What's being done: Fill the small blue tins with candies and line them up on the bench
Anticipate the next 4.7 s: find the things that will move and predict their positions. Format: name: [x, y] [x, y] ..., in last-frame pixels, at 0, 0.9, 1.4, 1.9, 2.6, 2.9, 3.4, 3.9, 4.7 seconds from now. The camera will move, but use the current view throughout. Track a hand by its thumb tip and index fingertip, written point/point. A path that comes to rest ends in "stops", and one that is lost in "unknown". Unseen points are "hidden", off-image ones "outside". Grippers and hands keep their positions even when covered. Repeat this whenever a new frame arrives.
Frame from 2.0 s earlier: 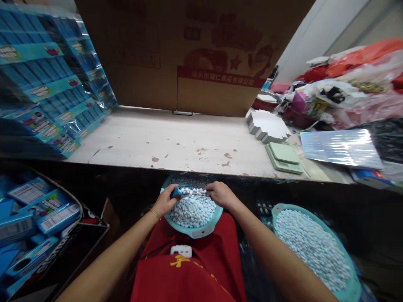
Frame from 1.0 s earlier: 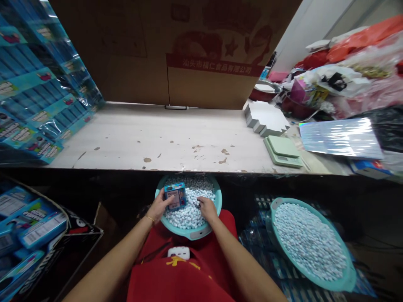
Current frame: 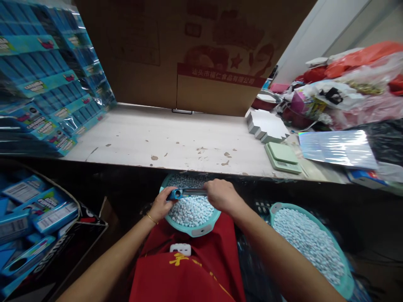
metal scoop: [195, 192] [175, 176] [174, 191] [174, 205] [200, 202] [196, 198] [196, 192] [204, 190] [196, 195]
small blue tin: [175, 195] [182, 183] [197, 162] [211, 144] stops
small blue tin: hidden hidden hidden [99, 214] [179, 196] [176, 194] [174, 192] [179, 192] [169, 192]
left hand: [175, 200]/[178, 190] [173, 187]/[169, 170] [14, 222]/[2, 213] [81, 213]/[91, 199] [177, 192]/[177, 190] [173, 193]/[172, 188] [176, 197]/[176, 188] [175, 196]/[174, 187] [167, 195]/[165, 186]
right hand: [210, 191]/[206, 191] [191, 179]/[183, 166] unknown

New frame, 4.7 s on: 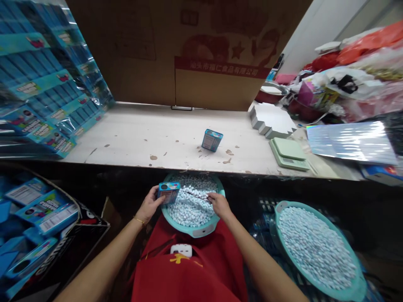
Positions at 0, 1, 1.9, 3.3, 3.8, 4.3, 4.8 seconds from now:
metal scoop: [197, 195] [212, 198] [199, 193] [196, 196] [194, 195] [191, 193] [210, 194]
small blue tin: [169, 193] [176, 193] [175, 194] [173, 195] [173, 195] [174, 196] [180, 196]
left hand: [166, 196]/[164, 187] [173, 197]/[171, 187] [173, 199]/[172, 190] [169, 200]/[168, 190] [175, 200]/[175, 191] [175, 201]/[175, 191] [178, 201]/[176, 192]
right hand: [209, 198]/[204, 198] [225, 200]/[220, 201] [210, 195]/[205, 196] [206, 199]/[201, 197] [209, 194]/[202, 195] [205, 193]/[201, 195] [224, 197]/[217, 195]

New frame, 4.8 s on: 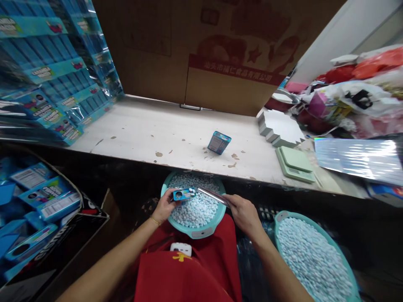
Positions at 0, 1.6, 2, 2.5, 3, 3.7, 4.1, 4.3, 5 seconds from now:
metal scoop: [213, 196] [237, 164] [221, 191] [199, 210] [207, 211] [192, 201] [196, 205] [215, 208] [199, 195]
small blue tin: [183, 195] [212, 152] [217, 147] stops
small blue tin: hidden hidden hidden hidden [55, 219] [184, 221] [178, 208] [173, 195] [174, 191]
left hand: [181, 201]/[179, 191] [208, 153]/[209, 145] [171, 160]/[170, 149] [64, 221]/[62, 198] [31, 237]/[65, 198] [180, 212]/[176, 199] [180, 215]/[182, 204] [176, 194]/[176, 190] [177, 195]/[175, 188]
right hand: [229, 201]/[221, 198] [235, 172]/[233, 171] [221, 204]/[221, 199] [201, 220]/[204, 217] [212, 221]/[212, 217] [191, 212]/[192, 208] [205, 210]/[200, 218] [224, 212]/[220, 211] [209, 199]/[204, 196]

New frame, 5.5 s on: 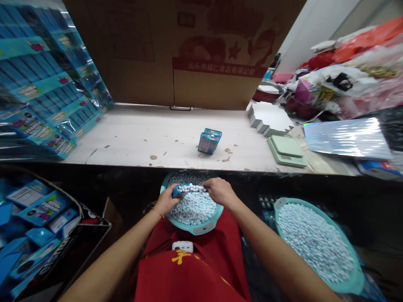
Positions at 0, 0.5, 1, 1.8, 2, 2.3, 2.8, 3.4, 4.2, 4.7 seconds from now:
metal scoop: [195, 189] [198, 188] [200, 200] [190, 190] [199, 194] [209, 199] [195, 196] [192, 191] [194, 197] [197, 190]
small blue tin: [179, 191] [179, 191] [181, 196] [176, 193] [178, 193] [175, 196] [170, 194] [176, 195] [181, 195] [173, 193]
left hand: [182, 198]/[181, 187] [182, 196]/[180, 186] [183, 194]/[181, 189] [179, 198]/[179, 187] [180, 198]/[180, 187] [178, 195]/[176, 189] [173, 196]/[171, 189] [180, 199]/[181, 188] [182, 195]/[180, 190] [174, 199]/[172, 189]
right hand: [209, 188]/[202, 190] [215, 188]/[209, 189] [203, 199]/[197, 196] [204, 188]/[200, 191] unknown

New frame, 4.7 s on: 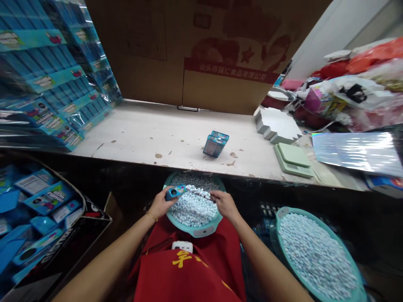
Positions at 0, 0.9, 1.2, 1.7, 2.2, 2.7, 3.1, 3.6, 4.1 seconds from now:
metal scoop: [200, 192] [204, 204] [196, 199] [190, 196] [202, 197] [213, 161] [223, 148] [228, 128] [230, 129]
small blue tin: [176, 193] [175, 196] [169, 193] [176, 196] [175, 194] [205, 175] [209, 154] [212, 149] [212, 153]
left hand: [177, 199]/[175, 189] [175, 202]/[174, 191] [171, 199]/[168, 189] [178, 201]/[179, 189] [174, 199]/[175, 188] [203, 183]/[202, 170] [207, 158]/[203, 144] [212, 155]/[207, 133] [211, 158]/[207, 138]
right hand: [211, 196]/[205, 194] [214, 205]/[208, 205] [204, 200]/[200, 199] [206, 198]/[200, 199] [217, 199]/[210, 197] [211, 182]/[212, 164] [224, 154]/[224, 148] [226, 134]/[223, 132] [226, 137]/[223, 133]

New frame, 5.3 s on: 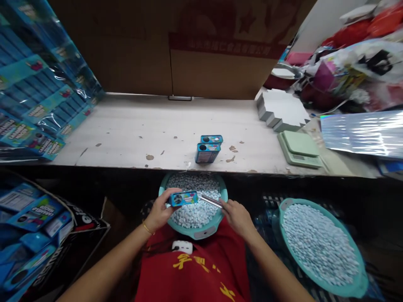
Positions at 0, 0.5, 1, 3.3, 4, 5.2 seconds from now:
metal scoop: [212, 201] [191, 197] [189, 198] [182, 219] [198, 200] [202, 197]
small blue tin: [184, 200] [163, 194] [176, 198] [199, 139] stops
small blue tin: hidden hidden hidden outside [163, 213] [175, 198]
left hand: [179, 205]/[180, 193] [163, 200]/[160, 190] [176, 202]/[178, 191] outside [163, 216]/[165, 205] [176, 205]/[174, 193]
right hand: [224, 208]/[220, 199] [203, 203]/[198, 197] [201, 204]/[196, 196] [169, 239]/[174, 222] [204, 215]/[198, 205] [211, 205]/[205, 196]

